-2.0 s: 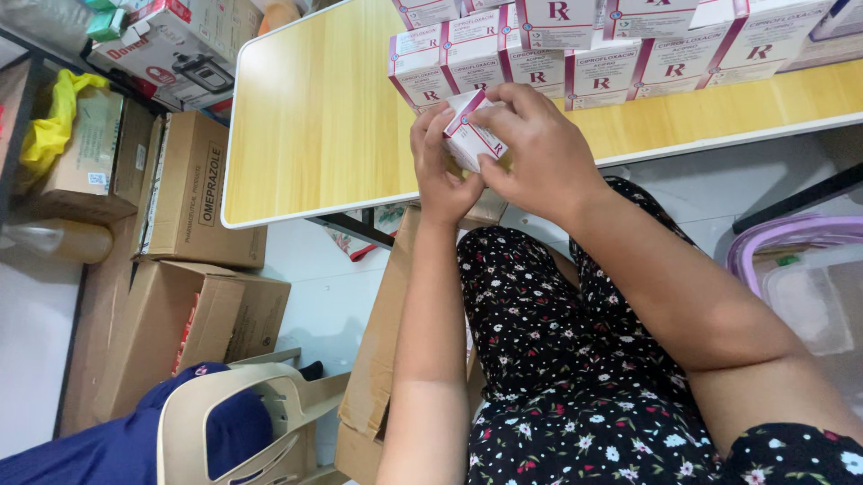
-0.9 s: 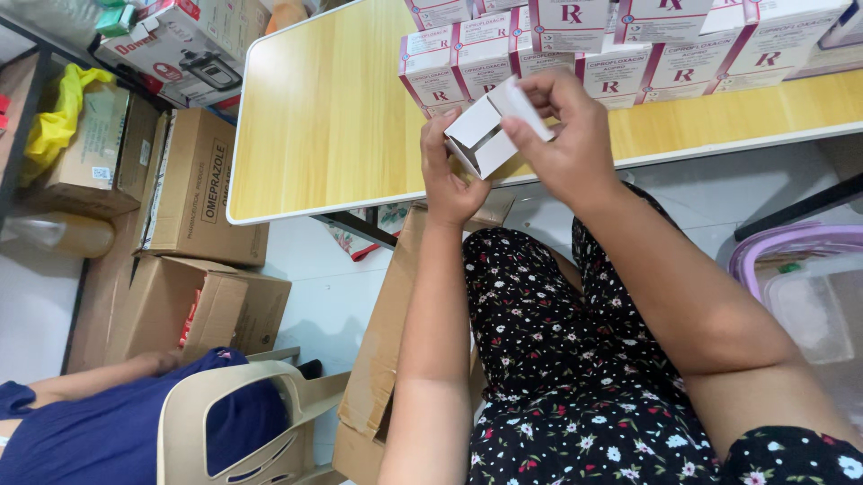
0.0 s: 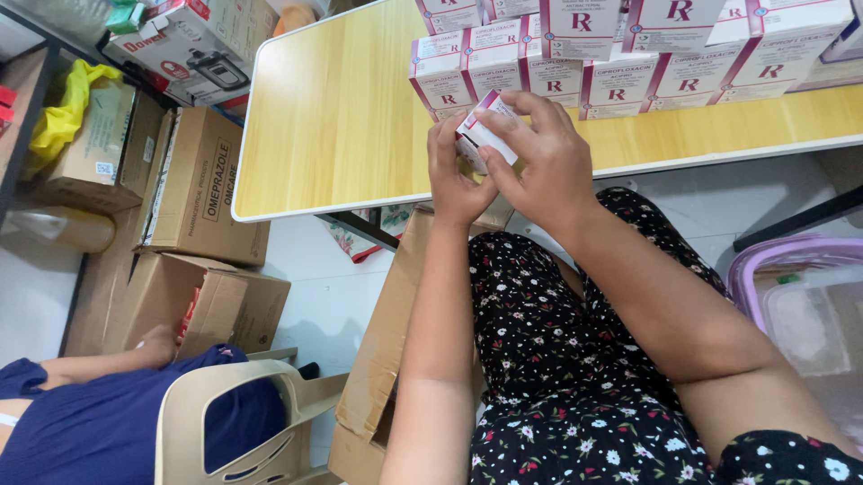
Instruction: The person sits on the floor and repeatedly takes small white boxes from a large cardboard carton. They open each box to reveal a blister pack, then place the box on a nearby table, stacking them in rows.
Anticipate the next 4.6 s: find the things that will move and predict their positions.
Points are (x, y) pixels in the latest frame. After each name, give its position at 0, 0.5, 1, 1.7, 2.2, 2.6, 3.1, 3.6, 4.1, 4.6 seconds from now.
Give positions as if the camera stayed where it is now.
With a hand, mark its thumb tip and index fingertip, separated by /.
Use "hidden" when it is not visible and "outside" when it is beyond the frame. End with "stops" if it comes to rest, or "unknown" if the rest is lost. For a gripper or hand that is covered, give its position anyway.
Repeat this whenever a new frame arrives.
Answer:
white and magenta medicine box: (485, 132) (483, 117) (507, 126) (572, 88) (526, 121) stops
white and magenta medicine box: hidden hidden hidden hidden hidden hidden hidden (412, 340) (388, 305) (396, 156)
left hand: (498, 155)/(462, 114) (502, 146)/(452, 106) (528, 156)/(463, 114) (563, 128)/(512, 82) (440, 332)/(436, 324) (444, 336)/(424, 335) (394, 337)/(375, 330) (419, 347)/(396, 342) (384, 329)/(351, 324) (420, 188)/(371, 145)
right hand: (486, 151)/(483, 115) (466, 184)/(471, 118) (598, 130)/(602, 120) (570, 158)/(577, 153) (524, 192)/(514, 186) (463, 204)/(450, 187) (485, 205)/(489, 190) (482, 195)/(501, 183) (415, 206)/(393, 173) (427, 196)/(432, 137)

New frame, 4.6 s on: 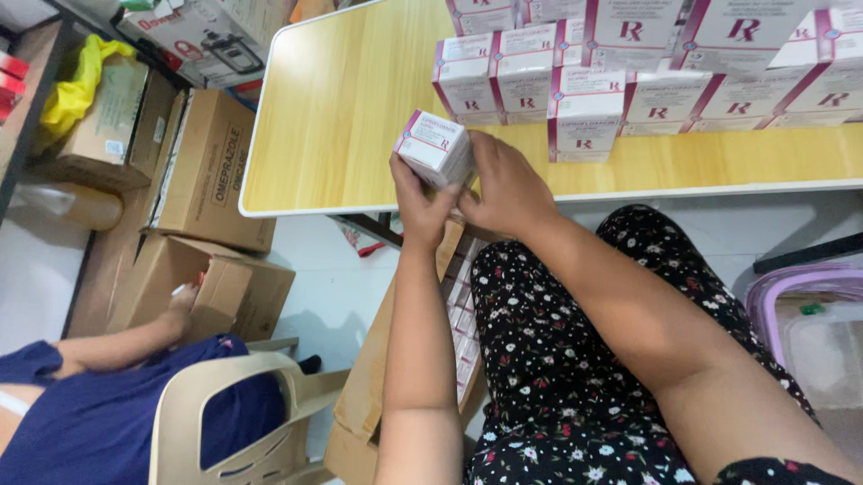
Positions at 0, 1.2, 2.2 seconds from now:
white and magenta medicine box: (434, 148) (460, 164) (451, 141)
left hand: (456, 183)/(409, 136) (475, 188)/(428, 153) (476, 155)/(415, 137)
right hand: (463, 191)/(473, 131) (494, 128)/(481, 93) (464, 211)/(464, 166)

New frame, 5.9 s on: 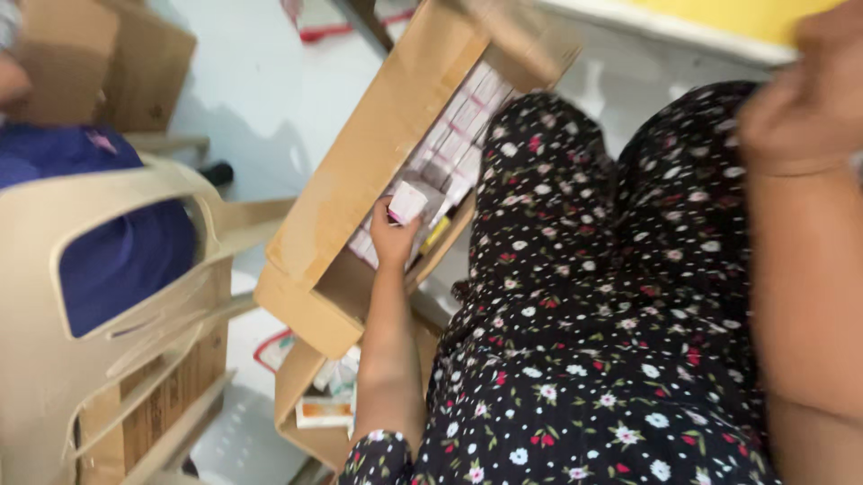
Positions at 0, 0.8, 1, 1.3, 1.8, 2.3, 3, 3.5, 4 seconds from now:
white and magenta medicine box: (413, 202) outside outside outside (566, 1) outside outside outside outside
left hand: (420, 218)/(396, 204) outside outside outside (583, 55)/outside (580, 39)/outside (558, 43)/outside (552, 33)/outside (551, 35)/outside
right hand: (776, 59)/(773, 49) (747, 83)/(750, 69) (738, 88)/(745, 78) (740, 88)/(747, 73) (729, 103)/(753, 74) (611, 66)/outside outside (603, 2)/outside (627, 22)/outside

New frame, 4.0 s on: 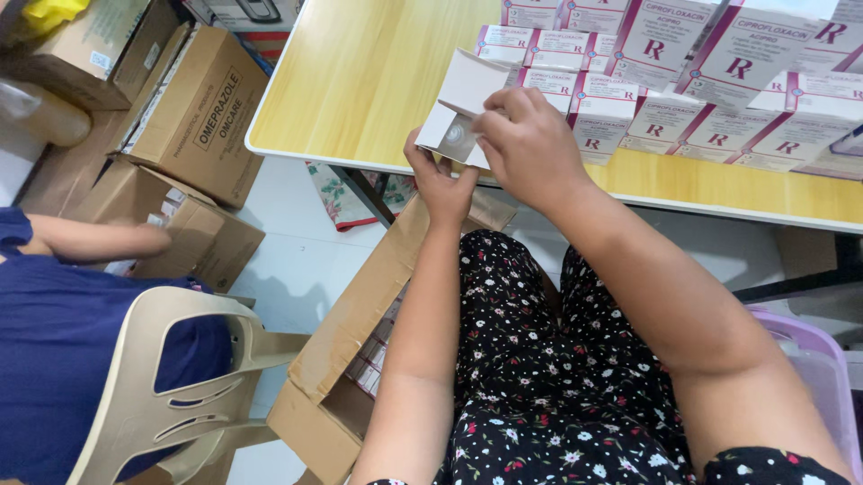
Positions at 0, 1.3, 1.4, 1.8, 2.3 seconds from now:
clear plastic bottle: (458, 136) (483, 116) (492, 113) (470, 133) (473, 126)
left hand: (474, 163)/(426, 126) (492, 160)/(434, 130) (494, 160)/(435, 130) (491, 154)/(438, 126) (501, 160)/(443, 122)
right hand: (483, 139)/(480, 128) (495, 113)/(511, 91) (506, 106)/(520, 83) (471, 134)/(491, 109) (477, 132)/(487, 113)

